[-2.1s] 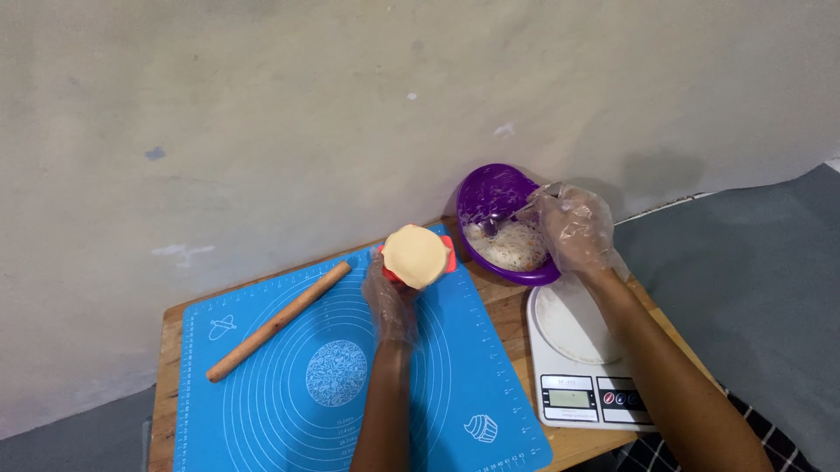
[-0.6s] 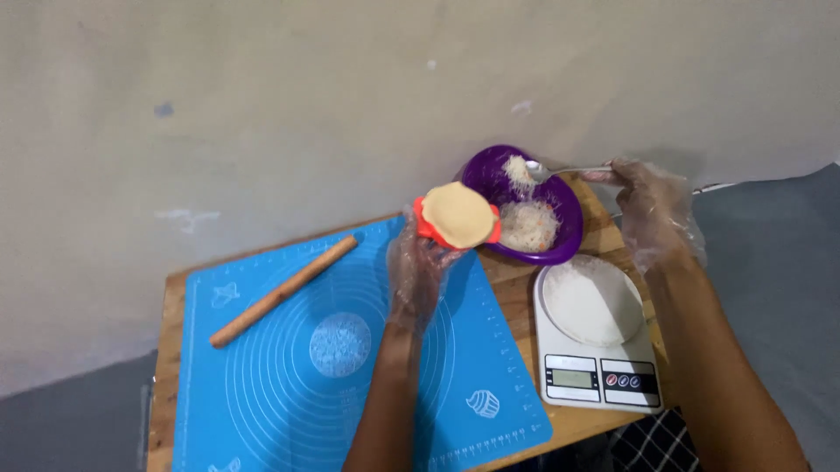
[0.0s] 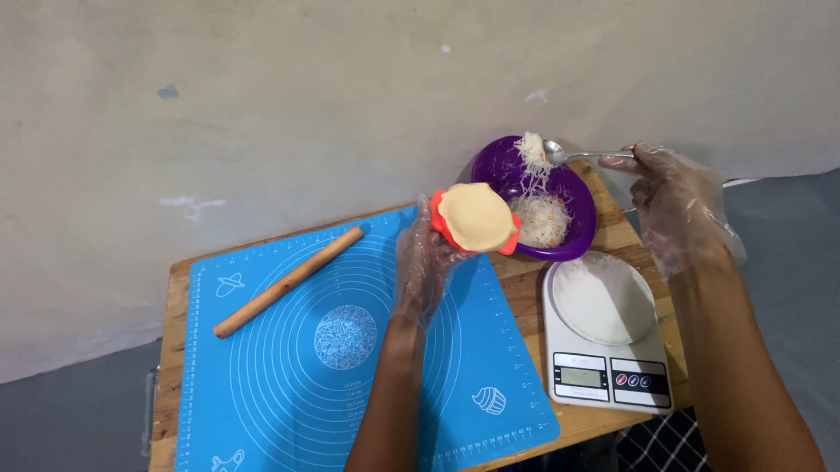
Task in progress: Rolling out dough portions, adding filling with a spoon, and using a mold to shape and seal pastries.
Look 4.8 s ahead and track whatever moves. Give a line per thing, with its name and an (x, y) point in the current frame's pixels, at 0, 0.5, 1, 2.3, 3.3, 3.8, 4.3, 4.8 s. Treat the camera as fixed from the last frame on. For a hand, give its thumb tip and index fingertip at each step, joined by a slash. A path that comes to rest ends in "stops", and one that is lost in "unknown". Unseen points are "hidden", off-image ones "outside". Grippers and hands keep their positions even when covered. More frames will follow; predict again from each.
red plastic pastry mold: (472, 224) (491, 240) (494, 255) (495, 285) stops
pastry dough wrapper: (475, 218) (492, 235) (493, 251) (493, 283) stops
metal spoon: (584, 155) (551, 178) (550, 213) (558, 237) (562, 258) (551, 258) (544, 254) (552, 264)
spoonful of shredded filling: (532, 149) (498, 181) (496, 235) (499, 294) stops
left hand: (423, 202)/(452, 199) (437, 205)/(469, 215) (453, 212)/(478, 231) (473, 227)/(481, 257) (478, 230)/(481, 254) stops
right hand: (644, 143)/(635, 145) (614, 164)/(614, 166) (598, 196)/(594, 202) (636, 214)/(628, 208) (620, 226)/(613, 220) (604, 226)/(597, 223) (598, 225)/(592, 219) (598, 238)/(594, 237)

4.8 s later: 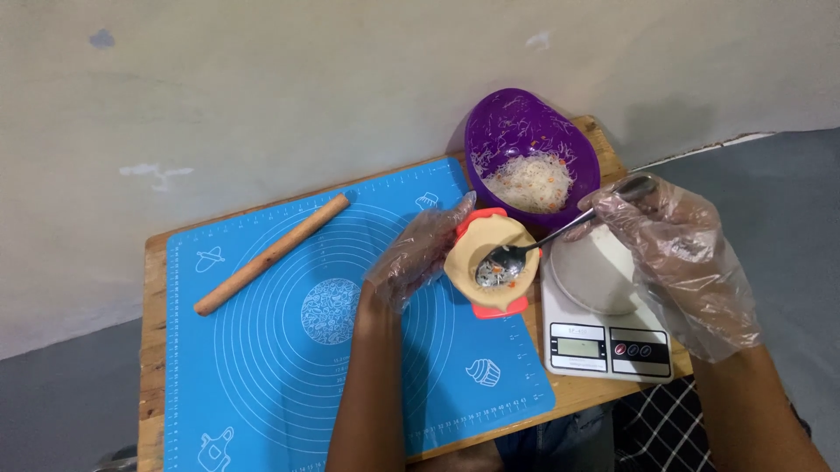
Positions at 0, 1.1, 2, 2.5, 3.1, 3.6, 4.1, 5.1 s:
red plastic pastry mold: (492, 264) (482, 199) (503, 344) (448, 384) (443, 382) (454, 380) (454, 384) (454, 391)
pastry dough wrapper: (491, 261) (484, 194) (501, 342) (451, 390) (443, 390) (452, 380) (452, 392) (453, 399)
metal spoon: (551, 236) (545, 177) stops
spoonful of shredded filling: (495, 274) (497, 205) (516, 351) (472, 397) (463, 399) (468, 386) (469, 401) (470, 406)
left hand: (473, 201)/(477, 232) (433, 168)/(458, 179) (444, 329)/(472, 306) (392, 392)/(424, 345) (380, 374)/(415, 336) (386, 371)/(419, 335) (387, 376)/(421, 339) (391, 375)/(425, 342)
right hand: (602, 207)/(597, 206) (622, 178)/(647, 161) (580, 348)/(553, 330) (492, 410)/(489, 369) (479, 412)/(473, 368) (526, 408)/(521, 365) (483, 424)/(475, 379) (507, 430)/(498, 406)

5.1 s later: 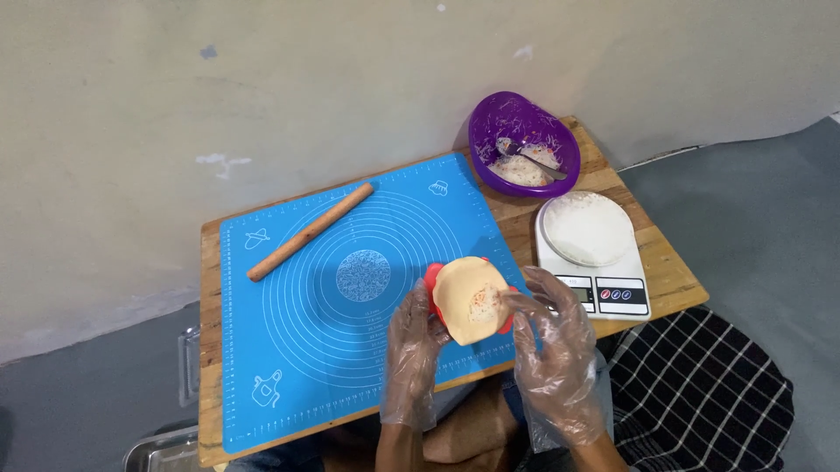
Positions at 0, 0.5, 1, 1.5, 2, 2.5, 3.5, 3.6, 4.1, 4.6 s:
red plastic pastry mold: (470, 300) (471, 301) (476, 302) (478, 302) (469, 303) (481, 307) (491, 312) (489, 313) (473, 323) (462, 328)
pastry dough wrapper: (470, 300) (472, 301) (478, 302) (478, 302) (466, 302) (480, 305) (497, 310) (493, 311) (482, 333) (471, 341)
left hand: (423, 284)/(445, 272) (425, 288)/(446, 276) (430, 287)/(451, 278) (431, 285)/(452, 277) (419, 283)/(446, 282) (441, 285)/(450, 284) (487, 321)/(487, 298) (477, 320)/(482, 299) (448, 309)/(444, 292) (444, 307)/(458, 317)
right hand: (511, 314)/(503, 296) (503, 311)/(495, 286) (513, 309)/(505, 281) (531, 307)/(515, 285) (529, 322)/(509, 313) (521, 332)/(509, 313) (513, 346)/(507, 321) (510, 345)/(502, 321) (514, 332)/(500, 317) (509, 323)/(486, 314)

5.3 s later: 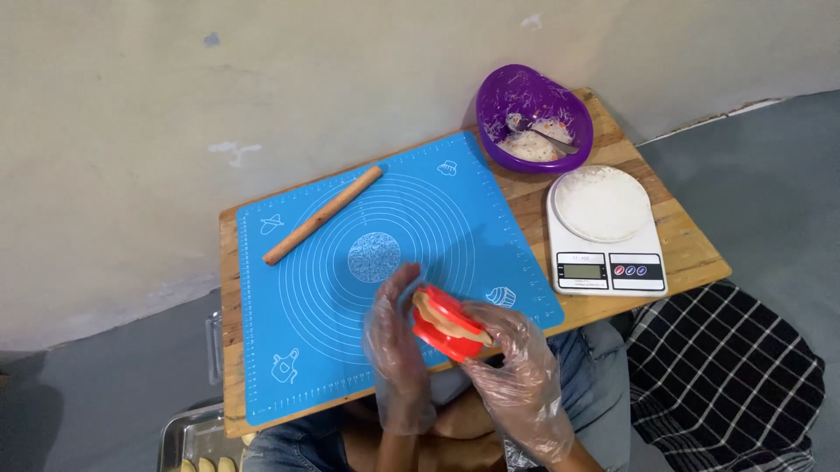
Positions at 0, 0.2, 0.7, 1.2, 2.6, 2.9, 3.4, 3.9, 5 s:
red plastic pastry mold: (450, 325) (454, 340) (459, 343) (445, 345) (448, 345) (471, 326) (453, 335) (428, 324) (424, 311)
pastry dough wrapper: (451, 323) (455, 335) (459, 338) (447, 341) (449, 341) (469, 312) (451, 335) hidden hidden
strip of excess dough: hidden hidden hidden hidden hidden hidden hidden (478, 343) (490, 292)
left hand: (383, 304)/(413, 272) (397, 307)/(433, 305) (431, 300)/(393, 294) (450, 307)/(408, 298) (429, 305)/(419, 302) (412, 318)/(426, 273) (459, 357)/(449, 317) (408, 324)/(422, 305) (385, 288)/(432, 275)
right hand: (451, 353)/(467, 311) (450, 360)/(464, 315) (453, 360)/(460, 324) (446, 375)/(457, 322) (456, 371)/(463, 330) (484, 363)/(501, 315) (469, 354)/(454, 326) (499, 353)/(500, 336) (503, 316)/(486, 297)

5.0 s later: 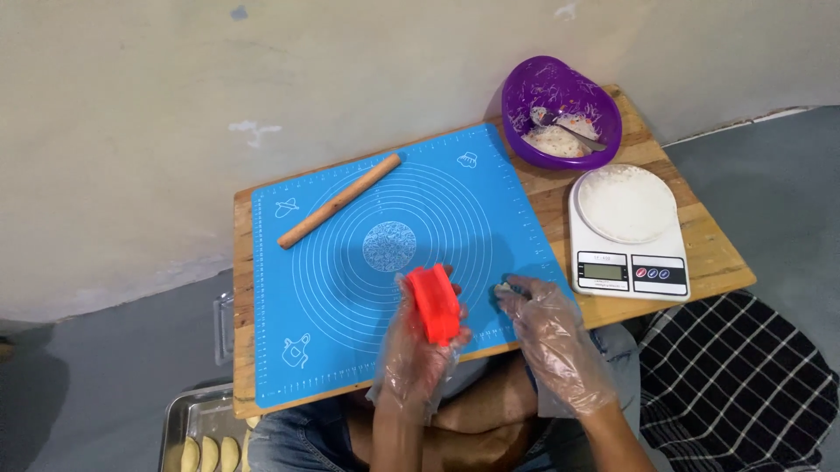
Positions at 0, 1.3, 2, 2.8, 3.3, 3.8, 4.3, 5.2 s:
red plastic pastry mold: (434, 304) (481, 288) (473, 285) (450, 279) (445, 276) (436, 278) (408, 300) (389, 304)
pastry dough wrapper: hidden hidden (455, 278) (457, 284) (456, 285) (465, 290) (487, 298) (478, 300)
left hand: (397, 280)/(443, 269) (489, 303)/(461, 335) (421, 263)/(446, 284) (436, 300)/(444, 275) (436, 297)/(436, 272) (421, 298)/(429, 284) (359, 285)/(377, 290) (378, 298)/(376, 297)
right hand: (515, 313)/(499, 293) (486, 320)/(479, 310) (511, 313)/(509, 307) (463, 297)/(458, 271) (458, 295)/(460, 270) (469, 298)/(467, 269) (492, 293)/(475, 267) (489, 301)/(461, 268)

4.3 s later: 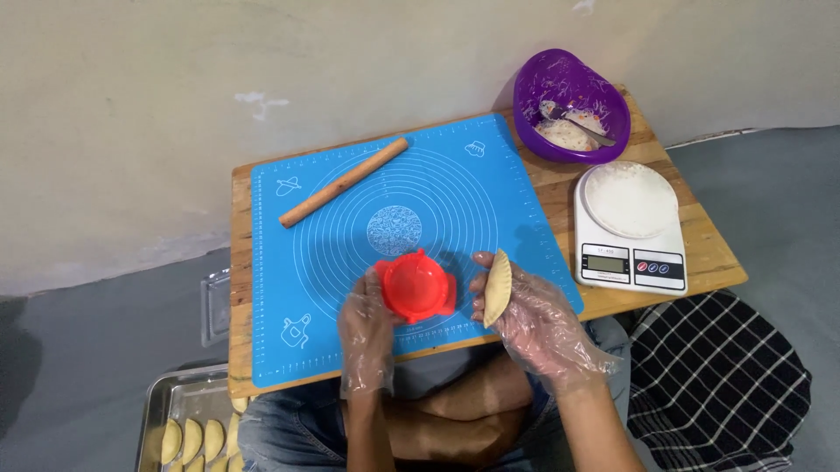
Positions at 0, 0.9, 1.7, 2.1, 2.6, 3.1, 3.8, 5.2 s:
red plastic pastry mold: (415, 287) (397, 289) stops
pastry dough wrapper: (497, 288) (490, 289) (495, 285) (477, 284) (426, 280) (404, 279) (412, 291) (417, 292)
left hand: (369, 269)/(383, 275) (391, 281)/(387, 281) (469, 314)/(468, 306) (423, 291)/(446, 299) (396, 297)/(407, 287) (386, 297)/(388, 286) (398, 310)/(395, 305) (400, 312)/(391, 306)
right hand: (504, 283)/(486, 257) (504, 289)/(474, 257) (500, 295)/(497, 252) (487, 294)/(478, 253) (435, 295)/(404, 258) (408, 264)/(403, 252) (416, 269)/(411, 267) (426, 267)/(416, 262)

